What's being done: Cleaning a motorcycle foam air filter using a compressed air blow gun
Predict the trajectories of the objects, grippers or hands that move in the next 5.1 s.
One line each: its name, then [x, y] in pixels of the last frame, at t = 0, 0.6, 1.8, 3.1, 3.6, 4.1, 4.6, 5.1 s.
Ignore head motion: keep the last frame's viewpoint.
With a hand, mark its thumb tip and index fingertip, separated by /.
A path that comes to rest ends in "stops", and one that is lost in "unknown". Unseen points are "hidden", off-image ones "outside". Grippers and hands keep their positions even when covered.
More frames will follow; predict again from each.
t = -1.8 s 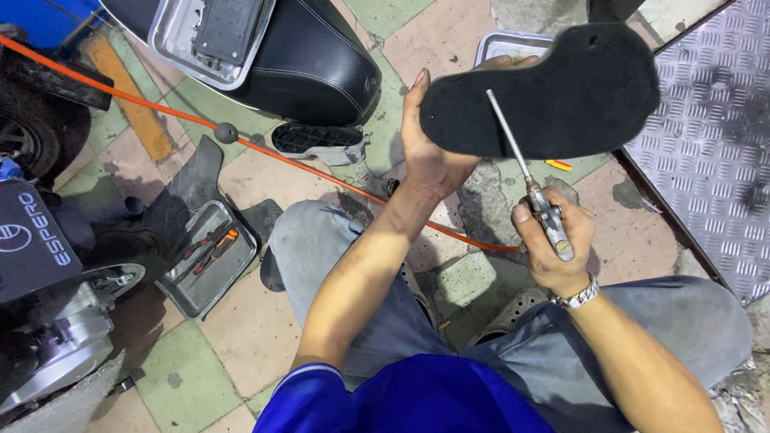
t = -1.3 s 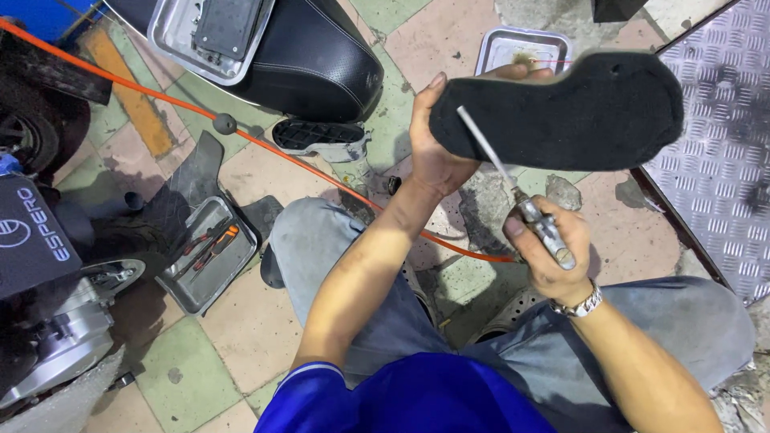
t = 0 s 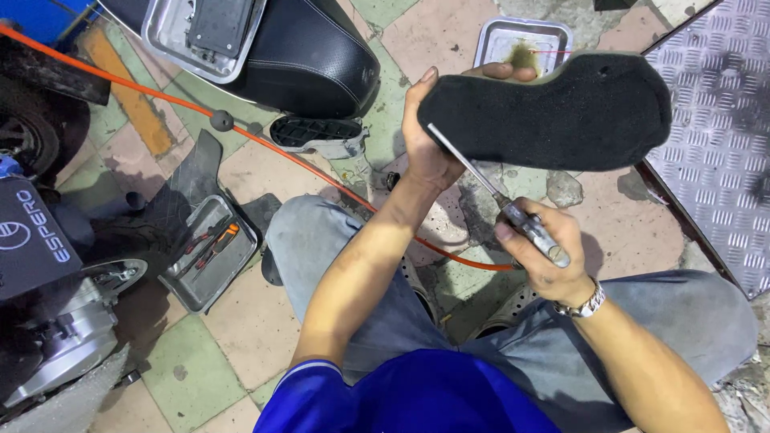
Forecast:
black and olive foam air filter: [547, 117] [533, 115] [482, 71] hidden hidden hidden [514, 115] [513, 159]
metal air blow gun with orange hose: [510, 210] [521, 206] [538, 198] [558, 144] [503, 189] [505, 167] [567, 119] [549, 148]
left hand: [433, 72]/[506, 73] [419, 62]/[497, 67] [352, 51]/[418, 38] [469, 81]/[464, 81] unknown
right hand: [497, 233]/[500, 229] [512, 233]/[512, 214] [524, 217]/[527, 221] [555, 121]/[541, 111] [499, 172]/[491, 184] [507, 159]/[491, 163] [541, 119]/[555, 107] [529, 159]/[545, 144]

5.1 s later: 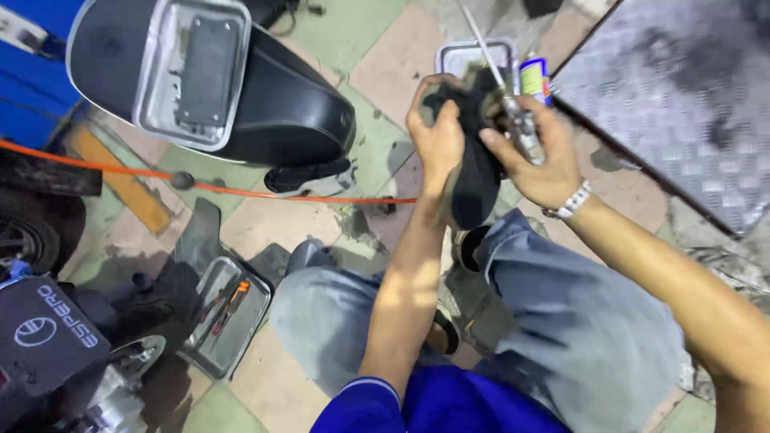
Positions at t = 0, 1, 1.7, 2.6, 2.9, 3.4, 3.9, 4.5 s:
black and olive foam air filter: [472, 144] [519, 272] [476, 259] [393, 244] [399, 238] [406, 240] [412, 238] [417, 240]
metal air blow gun with orange hose: [513, 111] [579, 251] [554, 262] [505, 310] [501, 315] [504, 313] [505, 311] [493, 307]
left hand: [453, 111]/[456, 86] [522, 272]/[538, 239] [504, 251]/[499, 236] [373, 209]/[398, 239] [379, 209]/[407, 227] [401, 213]/[411, 242] [421, 215]/[425, 241] [425, 218]/[428, 245]
right hand: [491, 138]/[505, 107] [525, 255]/[559, 234] [494, 294]/[526, 244] [514, 324]/[499, 328] [503, 329]/[488, 325] [505, 319]/[509, 343] [502, 318]/[507, 307] [493, 313]/[509, 305]

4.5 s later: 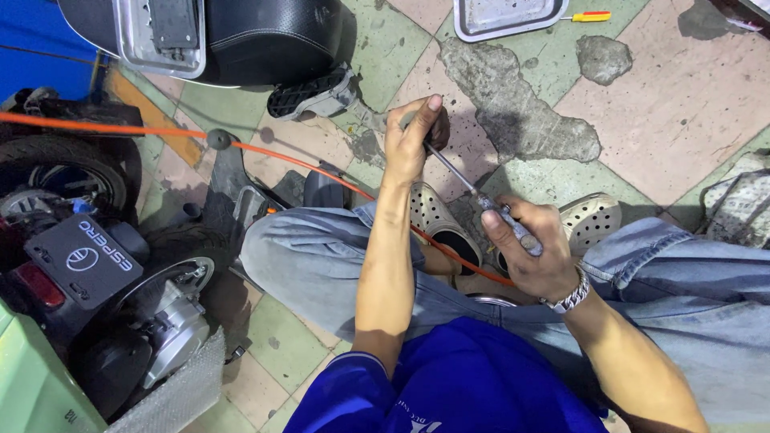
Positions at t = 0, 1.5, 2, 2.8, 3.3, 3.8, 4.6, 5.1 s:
black and olive foam air filter: [423, 126] [425, 127] [426, 129] [416, 127] [433, 125] [444, 117] [431, 118] [425, 121]
metal air blow gun with orange hose: [491, 207] [486, 209] [484, 212] [484, 214] [498, 206] [497, 209] [496, 210] [513, 199]
left hand: [433, 100]/[435, 136] [436, 101]/[440, 138] [436, 104]/[439, 139] [394, 88]/[423, 116] [413, 94]/[455, 115] [432, 103]/[456, 97] [410, 95]/[440, 88] [390, 92]/[439, 93]
right hand: [491, 214]/[509, 205] [482, 218]/[494, 235] [482, 221]/[498, 212] [473, 229]/[488, 233] [483, 221]/[492, 232] [487, 222]/[499, 231] [486, 218]/[499, 234] [499, 218]/[505, 223]

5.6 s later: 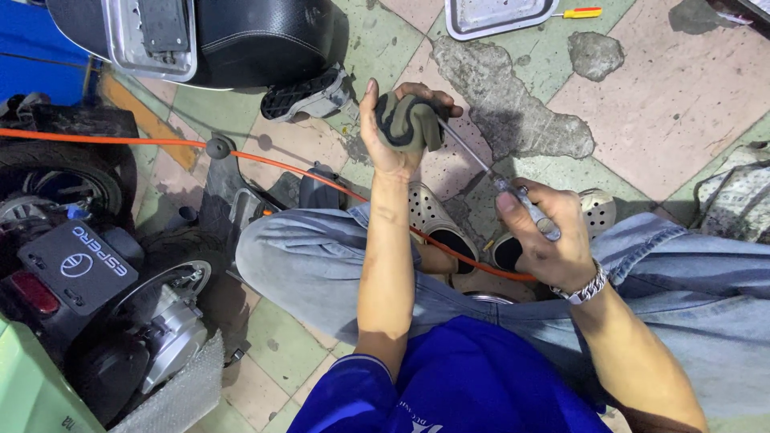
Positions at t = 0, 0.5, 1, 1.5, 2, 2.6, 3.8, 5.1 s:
black and olive foam air filter: [409, 121] [399, 104] [421, 90] [446, 67] [465, 80] [452, 74] [423, 79] [425, 100]
metal air blow gun with orange hose: [508, 189] [488, 203] [504, 190] [516, 185] [509, 188] [528, 179] [545, 177] [513, 194]
left hand: [368, 86]/[427, 97] [350, 85]/[411, 68] [381, 88]/[411, 52] [401, 93]/[418, 60] [444, 109]/[415, 72] [450, 120]/[433, 100] [450, 103]/[434, 79] [402, 108]/[406, 91]
right hand: [503, 197]/[516, 230] [482, 214]/[499, 231] [492, 204]/[501, 223] [505, 196]/[507, 225] [503, 196]/[517, 227] [514, 187]/[522, 221] [537, 196]/[529, 210] [504, 209]/[514, 228]

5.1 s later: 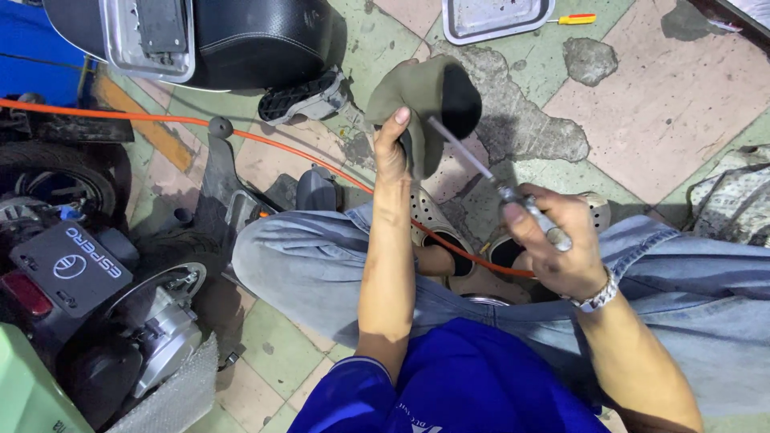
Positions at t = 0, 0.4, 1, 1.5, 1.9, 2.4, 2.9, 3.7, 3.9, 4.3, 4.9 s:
black and olive foam air filter: [423, 105] [430, 113] [439, 123] [434, 105] [429, 98] [434, 101] [437, 102] [438, 103] [435, 105] [432, 109] [424, 114]
metal air blow gun with orange hose: [511, 196] [497, 207] [518, 209] [538, 189] [525, 203] [547, 185] [528, 210] [551, 175] [547, 180] [517, 203] [522, 218]
left hand: [401, 112]/[405, 95] [391, 124]/[406, 99] [427, 163]/[451, 89] [462, 138]/[437, 73] [454, 120]/[429, 66] [460, 126]/[429, 69] [460, 129]/[434, 69] [458, 135]/[429, 75] [457, 133]/[432, 73] [429, 136]/[425, 67] [389, 124]/[411, 64]
right hand: [502, 211]/[512, 230] [489, 222]/[500, 235] [516, 222]/[517, 243] [537, 207]/[516, 212] [524, 219]/[522, 224] [543, 208]/[543, 239] [529, 234]/[526, 223] [544, 195]/[536, 211] [542, 198]/[537, 218] [512, 221]/[525, 241] [520, 252]/[510, 230]

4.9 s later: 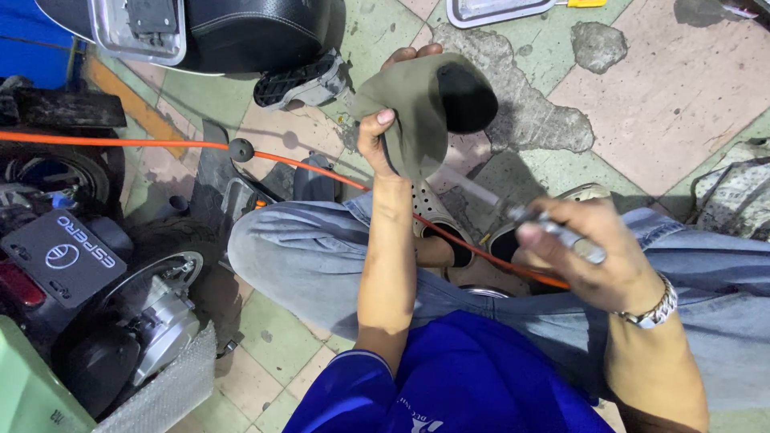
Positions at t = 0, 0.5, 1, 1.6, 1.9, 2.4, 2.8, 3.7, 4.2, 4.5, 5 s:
black and olive foam air filter: [423, 106] [431, 109] [439, 110] [415, 102] [409, 103] [419, 99] [421, 103] [430, 109] [432, 113] [426, 107] [403, 101]
metal air blow gun with orange hose: [525, 215] [518, 210] [514, 210] [523, 193] [521, 190] [521, 193] [518, 191] [538, 184] [547, 180] [539, 179] [531, 183]
left hand: [387, 116]/[411, 52] [398, 115]/[425, 54] [410, 122]/[438, 58] [372, 101]/[397, 48] [337, 95]/[369, 65] [350, 93]/[378, 71] [350, 89]/[383, 70] [370, 89]/[401, 75] [368, 88]/[406, 69] [362, 90]/[391, 71] [340, 93]/[369, 73]
right hand: [522, 250]/[512, 228] [516, 241]/[512, 239] [514, 232]/[517, 223] [515, 202]/[530, 226] [509, 204]/[517, 215] [515, 206]/[513, 213] [507, 204]/[514, 198] [532, 200]/[531, 207] [541, 192]/[535, 211] [532, 188]/[534, 211] [520, 194]/[539, 221]

